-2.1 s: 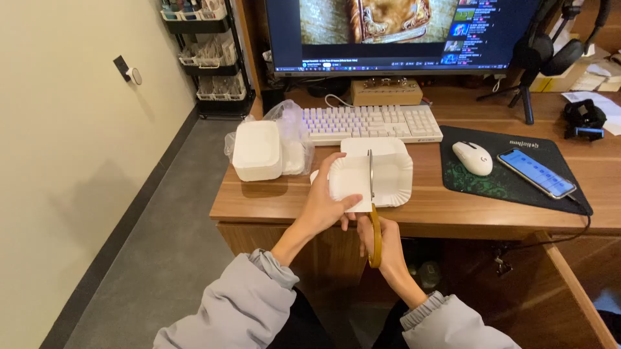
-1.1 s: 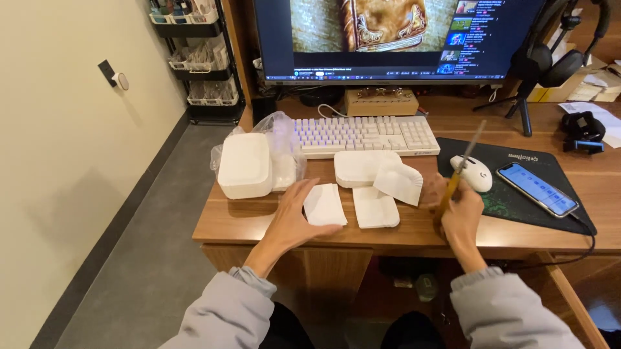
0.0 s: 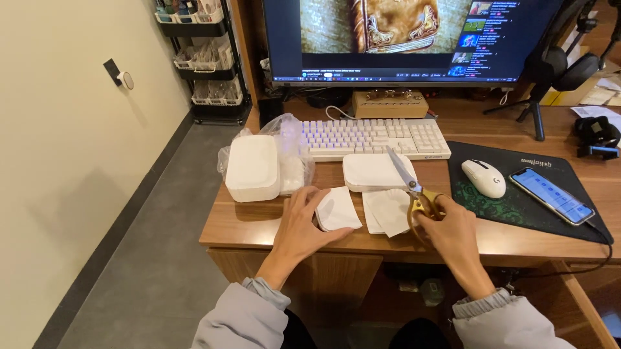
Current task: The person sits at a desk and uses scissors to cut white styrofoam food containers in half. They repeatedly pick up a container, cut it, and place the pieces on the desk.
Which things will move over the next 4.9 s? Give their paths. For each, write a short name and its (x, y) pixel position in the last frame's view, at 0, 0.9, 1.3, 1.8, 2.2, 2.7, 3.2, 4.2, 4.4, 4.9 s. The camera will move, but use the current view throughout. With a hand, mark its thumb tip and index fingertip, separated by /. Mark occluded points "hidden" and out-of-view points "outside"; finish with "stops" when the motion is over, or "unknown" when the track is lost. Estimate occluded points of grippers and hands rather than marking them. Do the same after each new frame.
yellow-handled scissors: (415, 192) (439, 164) (432, 166) (436, 166) (432, 167) (432, 167) (441, 166) (399, 182) (380, 181) (381, 181)
white food tray: (376, 170) (376, 170) (376, 170) (376, 170) (382, 169) (383, 167) (386, 164) (362, 65) (358, 75) (370, 108)
left hand: (351, 233)/(329, 193) (399, 233)/(399, 220) (392, 231)/(393, 219) (356, 182)/(354, 172) (349, 182)/(354, 160) (352, 176)/(354, 159) (367, 167)/(355, 152) (339, 86)/(322, 54) (334, 89)/(324, 65) (345, 119)/(337, 89)
right hand: (414, 216)/(428, 212) (437, 187)/(444, 192) (431, 187)/(439, 190) (429, 188)/(436, 195) (434, 187)/(441, 193) (430, 184)/(437, 191) (427, 183)/(431, 189) (391, 194)/(372, 196) (373, 190)/(353, 195) (372, 189)/(355, 196)

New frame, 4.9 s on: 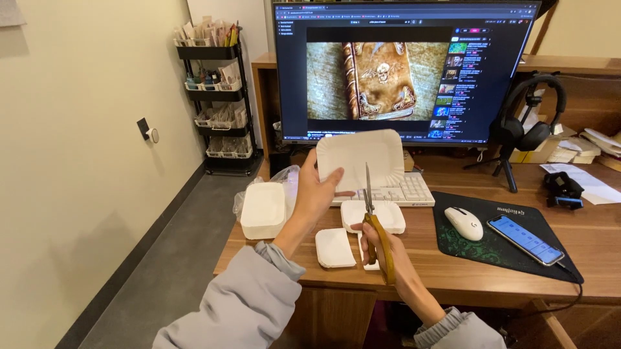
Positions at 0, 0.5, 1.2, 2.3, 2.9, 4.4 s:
yellow-handled scissors: (372, 218) (372, 224) (370, 225) (370, 225) (373, 227) (372, 235)
white food tray: (360, 161) (366, 171) (367, 174) (365, 174) (368, 174) (370, 201)
left hand: (342, 168)/(336, 147) (345, 177)/(338, 158) (353, 181)/(345, 162) (344, 182)/(339, 165) (347, 182)/(342, 166) (353, 213)/(339, 189)
right hand: (364, 224)/(351, 231) (364, 229)/(353, 233) (363, 229)/(353, 235) (363, 227)/(354, 245) (359, 234)/(363, 255) (355, 239)/(360, 263)

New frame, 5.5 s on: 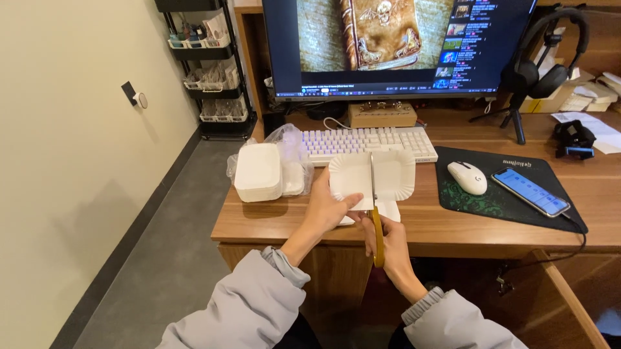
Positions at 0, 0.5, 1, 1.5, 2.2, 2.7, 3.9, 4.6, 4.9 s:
yellow-handled scissors: (376, 210) (372, 230) (426, 201) (429, 168) (418, 172) (417, 170) (430, 163) (423, 165) (425, 165)
white food tray: (371, 177) (364, 202) (329, 194) (336, 201) (335, 208) stops
white tray half: hidden hidden (386, 202) (387, 200) (381, 200) (369, 207) stops
left hand: (364, 197)/(348, 173) (357, 217)/(340, 190) (329, 192)/(319, 168) (352, 219)/(334, 185) (374, 230)/(366, 201) (386, 223)/(371, 224) (365, 189)/(358, 181) (364, 184)/(353, 156) (365, 183)/(354, 152)
right hand: (359, 213)/(360, 238) (358, 238)/(359, 258) (406, 219)/(407, 225) (410, 166)/(412, 183) (402, 174)/(402, 183) (396, 176)/(406, 187) (413, 178)/(415, 182) (411, 179)/(414, 189) (413, 174)/(417, 185)

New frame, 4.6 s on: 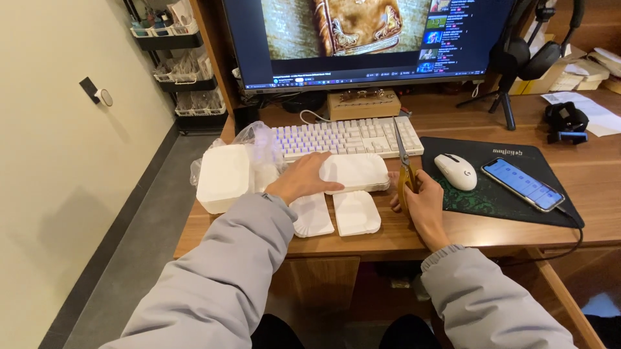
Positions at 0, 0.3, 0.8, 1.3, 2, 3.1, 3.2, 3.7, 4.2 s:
yellow-handled scissors: (405, 165) (407, 164) (413, 163) (350, 194) (339, 188) stops
white food tray: (355, 170) (355, 167) (332, 133) (316, 91) (333, 125) stops
left hand: (341, 188)/(328, 155) (342, 188)/(329, 151) (315, 162)/(289, 128) (286, 129)/(251, 86) (298, 150)/(285, 122) (299, 155)/(287, 129) stops
right hand: (393, 181)/(396, 192) (395, 175)/(399, 187) (403, 182)/(407, 190) (343, 205)/(334, 213) (333, 196)/(323, 206) stops

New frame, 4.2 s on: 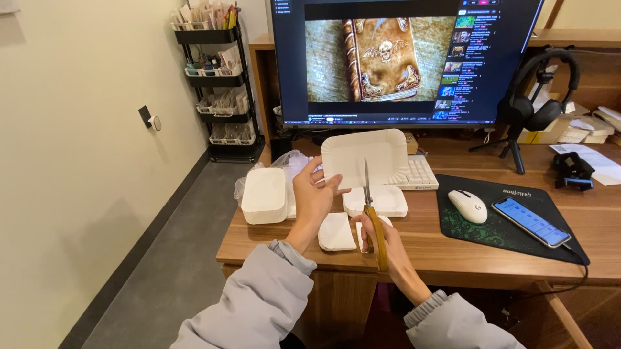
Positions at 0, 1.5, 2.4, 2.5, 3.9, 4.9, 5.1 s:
yellow-handled scissors: (369, 208) (367, 216) (370, 218) (369, 218) (374, 243) (435, 228) (437, 203)
white food tray: (364, 159) (361, 165) (365, 177) (365, 176) (368, 212) (333, 219) (336, 227)
left hand: (339, 176)/(330, 156) (345, 180)/(317, 135) (354, 190)/(336, 143) (354, 190)/(336, 143) (360, 231)/(343, 184) (347, 249)/(325, 199) (345, 254)/(328, 211)
right hand: (363, 213)/(352, 222) (353, 223)/(357, 244) (357, 227)/(360, 246) (357, 226)/(359, 245) (359, 247)/(362, 270) (417, 238)/(413, 252) (423, 214)/(421, 223)

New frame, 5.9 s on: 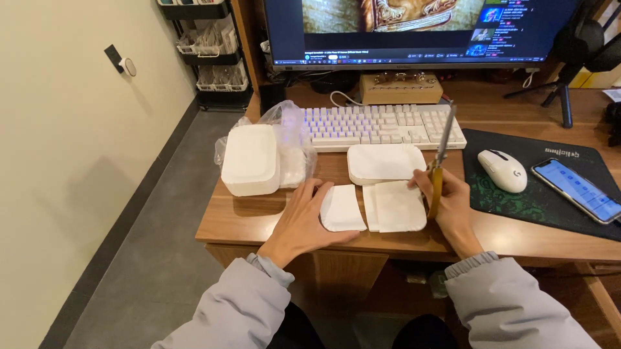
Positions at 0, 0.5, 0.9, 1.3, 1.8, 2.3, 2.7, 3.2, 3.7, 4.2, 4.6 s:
yellow-handled scissors: (438, 167) (427, 175) (445, 169) (441, 169) (440, 169) (435, 172) (435, 170) (451, 159) stops
left hand: (359, 240)/(333, 187) (356, 241)/(329, 187) (357, 245)/(330, 186) (356, 246)/(331, 182) (357, 243)/(335, 182) (384, 233)/(367, 210) (389, 234)/(366, 209) (369, 189)/(360, 174) (371, 186)/(354, 145) (372, 184)/(354, 146) (377, 175)/(360, 144)
right hand: (410, 172)/(409, 185) (411, 180)/(415, 183) (418, 170)/(422, 193) (416, 174)/(421, 195) (416, 173)/(419, 195) (413, 175)/(419, 196) (414, 175)/(420, 196) (444, 181)/(450, 188) (436, 177)/(441, 187) stops

